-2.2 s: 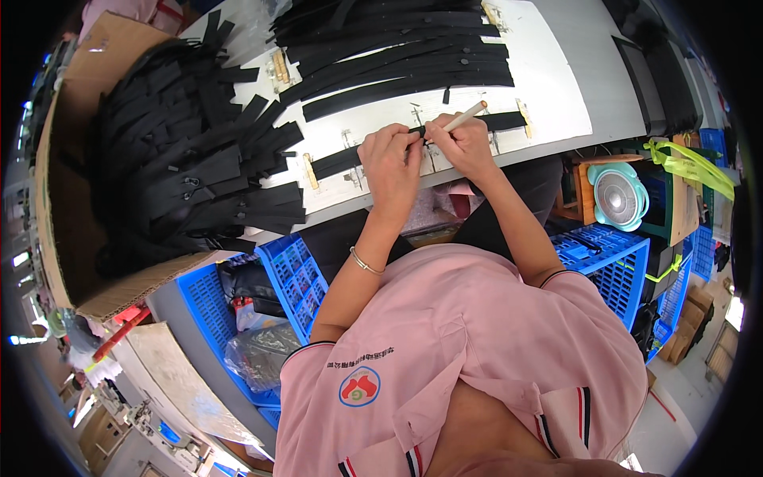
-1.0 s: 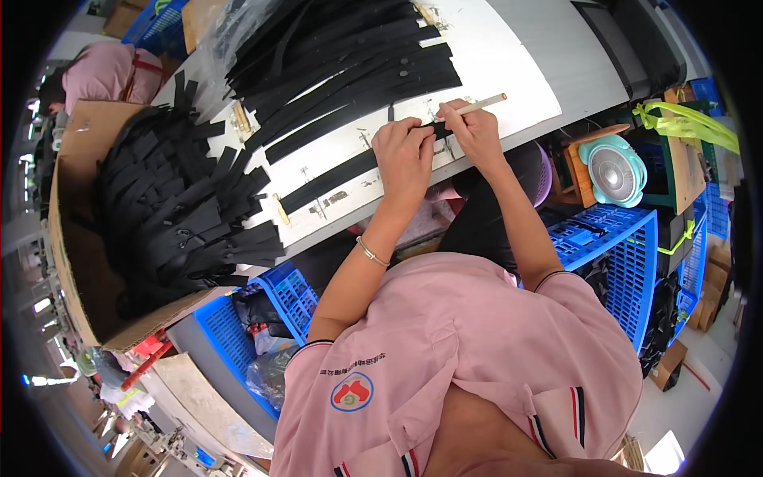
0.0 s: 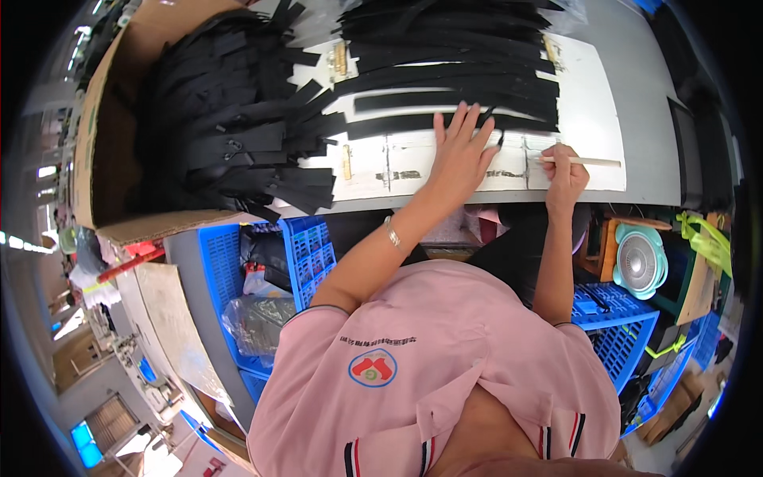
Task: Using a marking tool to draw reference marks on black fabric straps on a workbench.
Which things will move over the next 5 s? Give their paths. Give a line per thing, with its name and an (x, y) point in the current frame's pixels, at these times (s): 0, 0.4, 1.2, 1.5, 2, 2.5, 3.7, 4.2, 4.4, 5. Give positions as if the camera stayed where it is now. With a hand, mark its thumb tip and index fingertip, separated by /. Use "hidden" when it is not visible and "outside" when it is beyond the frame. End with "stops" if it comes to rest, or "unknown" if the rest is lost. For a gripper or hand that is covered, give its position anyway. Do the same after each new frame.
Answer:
white marking pen: (582, 161) (580, 156) (575, 155) (573, 155) (501, 191) (546, 199) (433, 138) (429, 141) (427, 143) (502, 140)
black fabric zipper strap: (451, 120) (454, 103) stops
black fabric zipper strap: hidden hidden hidden (256, 181) (412, 158) (456, 150) stops
left hand: (495, 152)/(491, 123) (434, 148)/(449, 122) (302, 196)/(310, 181) (319, 172)/(321, 161) (487, 177)/(488, 143) (423, 187)/(400, 149) (408, 187)/(382, 155) stops
right hand: (556, 147)/(543, 152) (556, 142)/(542, 146) (546, 142)/(535, 148) (546, 142)/(535, 144) (493, 173)/(503, 152) (545, 176)/(553, 156) (399, 140)/(398, 141) (399, 150)/(397, 155) (398, 153)/(399, 158) (473, 132)/(466, 139)

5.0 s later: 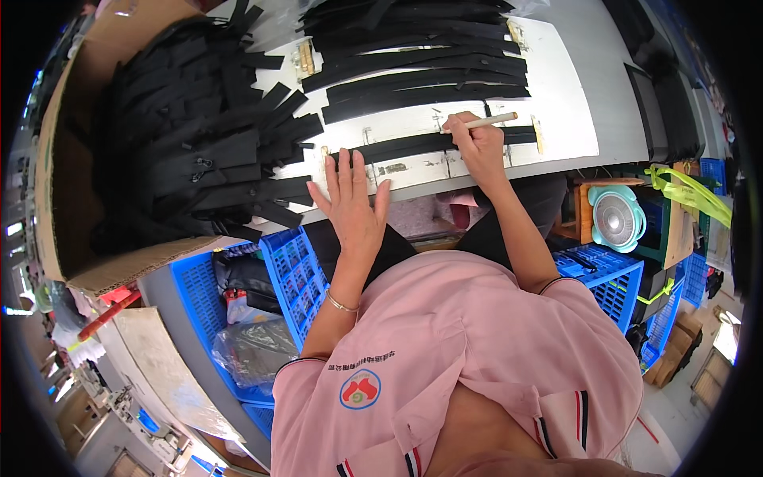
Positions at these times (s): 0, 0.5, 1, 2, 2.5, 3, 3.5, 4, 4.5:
white marking pen: (480, 123) (469, 123) (470, 124) (533, 120) (531, 120) (540, 126) (549, 125) stops
black fabric zipper strap: (436, 142) (437, 141) (434, 141) (426, 144) (425, 143) (430, 142) (421, 86) (428, 93) (428, 93)
black fabric zipper strap: hidden hidden hidden hidden hidden hidden hidden (230, 200) (325, 181)
left hand: (386, 184)/(356, 156) (436, 155)/(431, 139) (433, 150)/(432, 142) (486, 142)/(486, 136) (484, 142)/(484, 135) (482, 158)/(481, 134) (461, 98)/(451, 73) (277, 203)/(274, 182) (389, 140)/(390, 133)
right hand: (451, 118)/(444, 127) (444, 119)/(442, 125) (443, 130)/(444, 139) (507, 115)/(498, 121) (506, 120)/(500, 130) (518, 127)/(507, 133) (525, 115)/(512, 123) (523, 113)/(512, 122) (524, 110)/(513, 108)

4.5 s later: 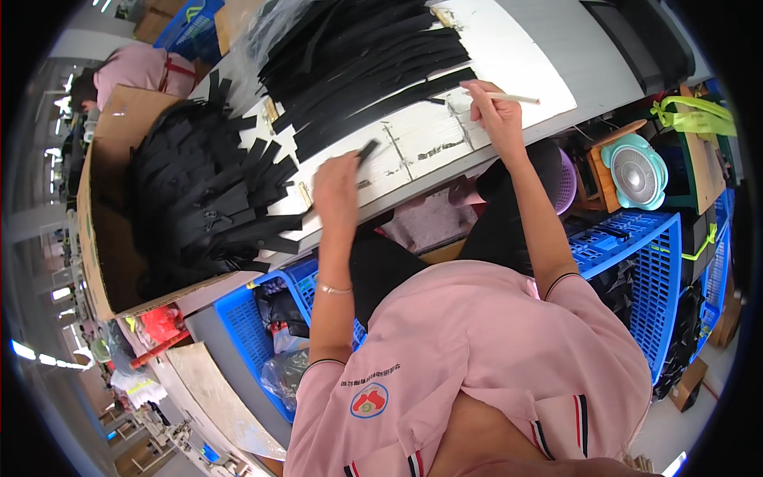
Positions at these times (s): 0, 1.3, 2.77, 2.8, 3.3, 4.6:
white marking pen: (503, 97) (515, 143) (367, 150) (367, 151) (434, 108) (421, 116)
black fabric zipper strap: (308, 212) (398, 147) (387, 152) (388, 152) (394, 150) (396, 148)
left hand: (354, 163)/(354, 156) (355, 193)/(339, 175) unknown
right hand: (471, 90)/(462, 92) (502, 114)/(498, 103) (342, 170)/(348, 174) (342, 170)/(348, 174) (402, 116)/(401, 129) (397, 134)/(403, 141)

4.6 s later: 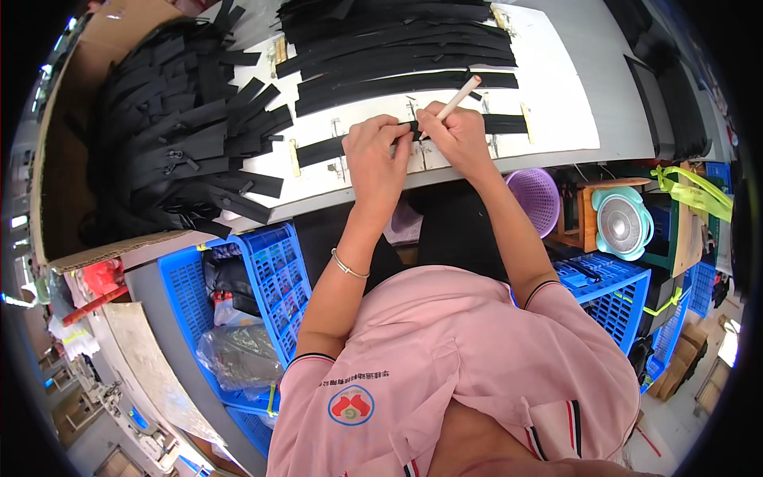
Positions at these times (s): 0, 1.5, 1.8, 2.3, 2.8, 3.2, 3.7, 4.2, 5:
white marking pen: (452, 105) (526, 114) (533, 115) (536, 116) (551, 119) (549, 118) (542, 115) (543, 116) (552, 122)
black fabric zipper strap: (414, 130) (411, 135) (413, 136) (408, 135) (400, 67) (410, 87) stops
black fabric zipper strap: hidden hidden hidden hidden hidden hidden hidden (199, 191) (239, 180)
left hand: (408, 136)/(405, 129) (477, 133)/(477, 126) (478, 134)/(477, 127) (478, 140)/(478, 121) (448, 95)/(440, 62) (306, 191)/(324, 154) (257, 187)/(264, 178) (228, 215)/(239, 203) (291, 172)/(295, 152)
right hand: (421, 116)/(422, 125) (493, 103)/(489, 112) (499, 108)/(494, 119) (505, 112)/(499, 127) (525, 105)/(512, 113) (525, 103)/(515, 111) (512, 102)/(503, 113) (511, 103)/(502, 111) (517, 101)/(508, 102)

